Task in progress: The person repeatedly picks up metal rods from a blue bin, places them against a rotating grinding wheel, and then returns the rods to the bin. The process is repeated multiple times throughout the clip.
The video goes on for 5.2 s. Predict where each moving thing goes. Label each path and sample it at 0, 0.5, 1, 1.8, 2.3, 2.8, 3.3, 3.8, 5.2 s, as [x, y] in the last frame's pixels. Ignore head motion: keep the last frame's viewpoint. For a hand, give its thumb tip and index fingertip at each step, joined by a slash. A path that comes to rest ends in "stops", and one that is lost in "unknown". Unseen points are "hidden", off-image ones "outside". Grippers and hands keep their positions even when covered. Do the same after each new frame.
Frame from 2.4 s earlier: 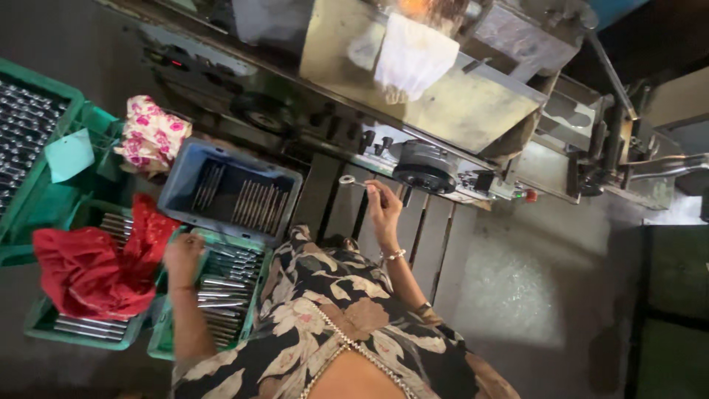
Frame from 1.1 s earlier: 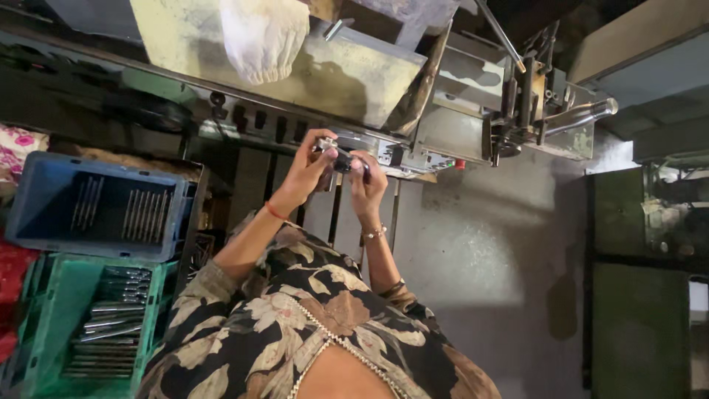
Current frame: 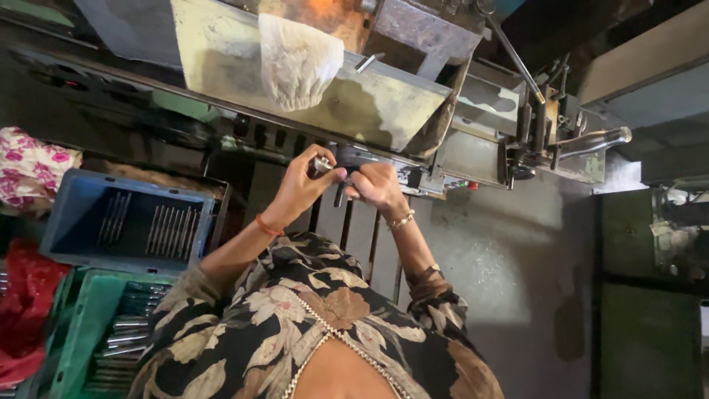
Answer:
ring-shaped metal drive dog: [322, 164] [331, 159] [356, 142] [319, 165] [320, 163] [307, 153] [335, 16] outside outside
steel rod: [314, 171] [323, 164] [343, 183] [287, 195] [295, 196] [280, 185] [325, 61] outside outside
small metal tightening key: hidden hidden [297, 229] [341, 203] [349, 197] [332, 180] hidden hidden hidden
long metal tailstock lever: [515, 58] [515, 58] [515, 58] [515, 58] [515, 58] [515, 58] [515, 58] [503, 76] [510, 62]
left hand: [344, 173]/[332, 167] [352, 169]/[343, 165] [372, 147]/[365, 147] [332, 180]/[327, 178] [334, 172]/[328, 170] [327, 159]/[319, 160] [351, 13]/[344, 18] outside outside
right hand: [341, 190]/[357, 179] [345, 184]/[362, 180] [290, 237]/[286, 239] [337, 223]/[349, 220] [337, 210]/[333, 207] [329, 188]/[340, 195] [452, 90]/[449, 94] [536, 96]/[528, 119] [550, 103]/[539, 120]

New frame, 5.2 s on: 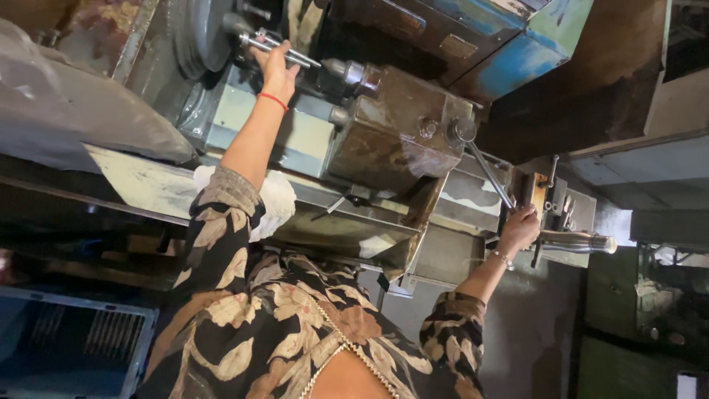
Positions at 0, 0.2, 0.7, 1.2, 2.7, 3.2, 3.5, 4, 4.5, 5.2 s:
ring-shaped metal drive dog: [245, 39] [245, 39] [245, 8] [224, 169] hidden [140, 246] [158, 299] [112, 335] [80, 347] [205, 312]
steel rod: [278, 53] [278, 52] [277, 35] [224, 174] [207, 263] [140, 248] [159, 299] [120, 327] [93, 336] [174, 308]
long metal tailstock lever: [491, 175] [485, 184] [497, 197] stops
left hand: [291, 32]/[260, 18] [289, 26]/[258, 14] [277, 1]/[263, 2] [251, 168]/[245, 174] [234, 268]/[220, 266] [165, 235]/[153, 233] [183, 285]/[168, 285] [139, 308]/[136, 331] [101, 309]/[105, 328] [184, 305]/[180, 287]
right hand: [534, 198]/[522, 210] [520, 206]/[511, 223] [480, 270]/[464, 275] [423, 274]/[415, 277] outside outside [207, 303]/[205, 307] [158, 304]/[157, 316] [113, 327]/[112, 310] [244, 320]/[242, 308]

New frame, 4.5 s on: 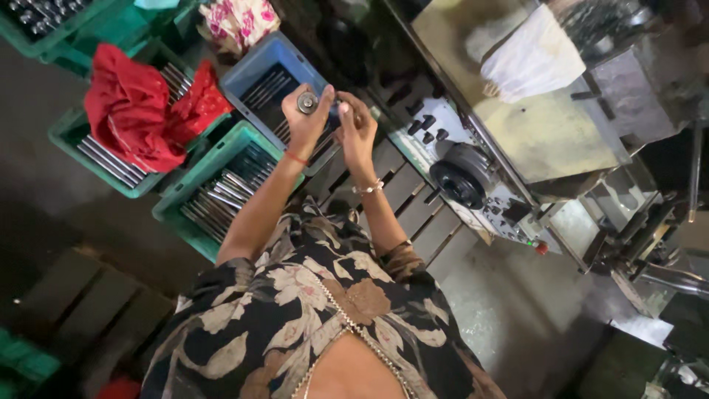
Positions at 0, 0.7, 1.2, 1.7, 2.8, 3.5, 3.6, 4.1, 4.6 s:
ring-shaped metal drive dog: [307, 102] [396, 135] [416, 183] [390, 176] [398, 166] [457, 161] [458, 167] [464, 172] [480, 143]
steel rod: [307, 104] [315, 141] hidden hidden hidden hidden hidden hidden hidden
steel rod: hidden hidden hidden hidden [287, 134] [436, 160] [448, 168] [461, 174] [477, 144]
left hand: [331, 85]/[320, 103] [328, 142]/[329, 127] [255, 173]/[260, 159] [251, 171]/[265, 164] [268, 137]/[280, 120] [446, 171]/[455, 153] [457, 177]/[463, 160] [476, 190]/[477, 176] [496, 159]/[490, 153]
right hand: [343, 100]/[338, 91] [418, 159]/[416, 151] [428, 201]/[427, 197] [404, 194]/[404, 190] [410, 184]/[409, 180] [466, 188]/[468, 181] [470, 194]/[471, 185] [488, 190]/[469, 191] [488, 171]/[490, 171]

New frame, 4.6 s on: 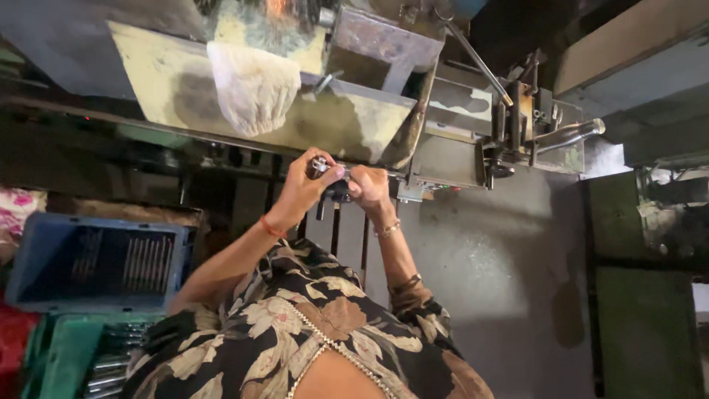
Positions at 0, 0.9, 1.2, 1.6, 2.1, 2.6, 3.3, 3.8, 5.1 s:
ring-shaped metal drive dog: [319, 165] [306, 128] [311, 110] [336, 22] outside outside outside outside outside
steel rod: hidden hidden hidden hidden outside [285, 3] outside outside [265, 38]
steel rod: [315, 171] [300, 134] [303, 118] [324, 72] [282, 23] [289, 25] outside outside outside
small metal tightening key: hidden [348, 163] [345, 144] hidden hidden hidden hidden hidden hidden
long metal tailstock lever: [479, 62] [479, 62] [479, 62] [479, 62] [473, 80] [477, 78] [478, 71] [474, 76] [489, 65]
left hand: [340, 170]/[333, 168] [327, 134]/[320, 135] [331, 118]/[323, 119] [351, 21]/[345, 27] outside outside outside outside outside/[263, 12]
right hand: [346, 182]/[353, 177] [328, 170]/[325, 177] [332, 148]/[329, 156] [446, 77]/[445, 76] [504, 97]/[503, 119] [515, 96]/[511, 114] [519, 97]/[516, 112] [508, 111]/[503, 128] [411, 207]/[417, 209]

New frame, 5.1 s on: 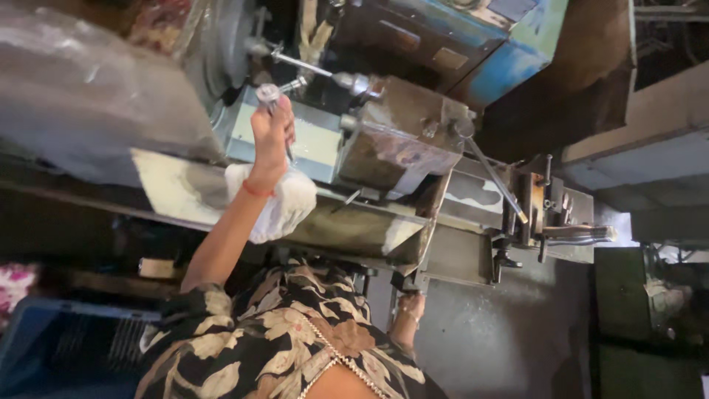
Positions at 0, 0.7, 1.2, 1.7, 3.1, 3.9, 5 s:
ring-shaped metal drive dog: [269, 94] [146, 267] [286, 241] [272, 282] [234, 307] [257, 319] [274, 293]
steel rod: [282, 135] [116, 300] [287, 241] [270, 283] [196, 325] hidden hidden
left hand: [283, 93]/[283, 112] [167, 262]/[139, 269] [307, 230]/[294, 247] [297, 271]/[274, 286] [215, 304]/[212, 307] outside/[167, 384] [266, 291]/[267, 293]
right hand: [412, 281]/[419, 283] [389, 248]/[386, 250] [328, 239]/[320, 251] [317, 262]/[305, 268] [269, 307]/[270, 293] [283, 322]/[286, 313] [303, 303]/[303, 293]

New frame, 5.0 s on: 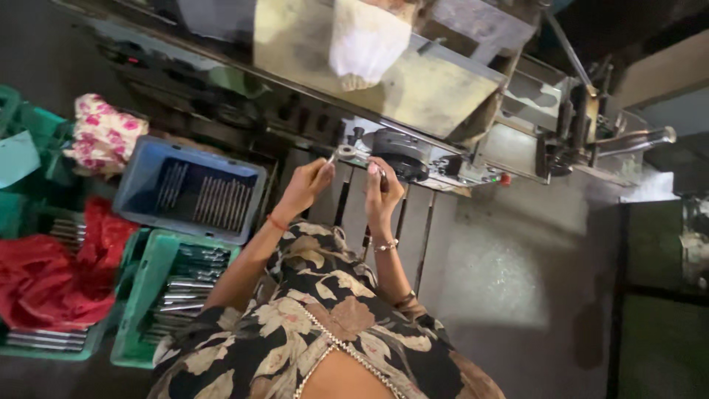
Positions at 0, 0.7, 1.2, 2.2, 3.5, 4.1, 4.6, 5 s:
ring-shaped metal drive dog: [348, 153] [366, 151] [389, 129] [389, 119] [391, 75] [409, 68] [419, 51] outside
steel rod: [328, 164] [356, 156] [372, 161] [383, 123] [359, 100] [383, 92] [391, 84] [399, 40]
small metal tightening key: hidden hidden hidden hidden [406, 111] [425, 104] [446, 84] hidden
left hand: [332, 166]/[331, 171] [371, 160]/[366, 141] [409, 137]/[400, 135] [412, 124]/[399, 118] [403, 87]/[396, 89] [421, 80]/[413, 82] [437, 57]/[426, 62] [437, 0]/[432, 5]
right hand: [371, 167]/[370, 162] [395, 165]/[387, 162] [418, 147]/[414, 157] [408, 142]/[423, 131] [400, 119]/[400, 122] [416, 115]/[411, 114] [435, 92]/[430, 100] [518, 65]/[520, 63]

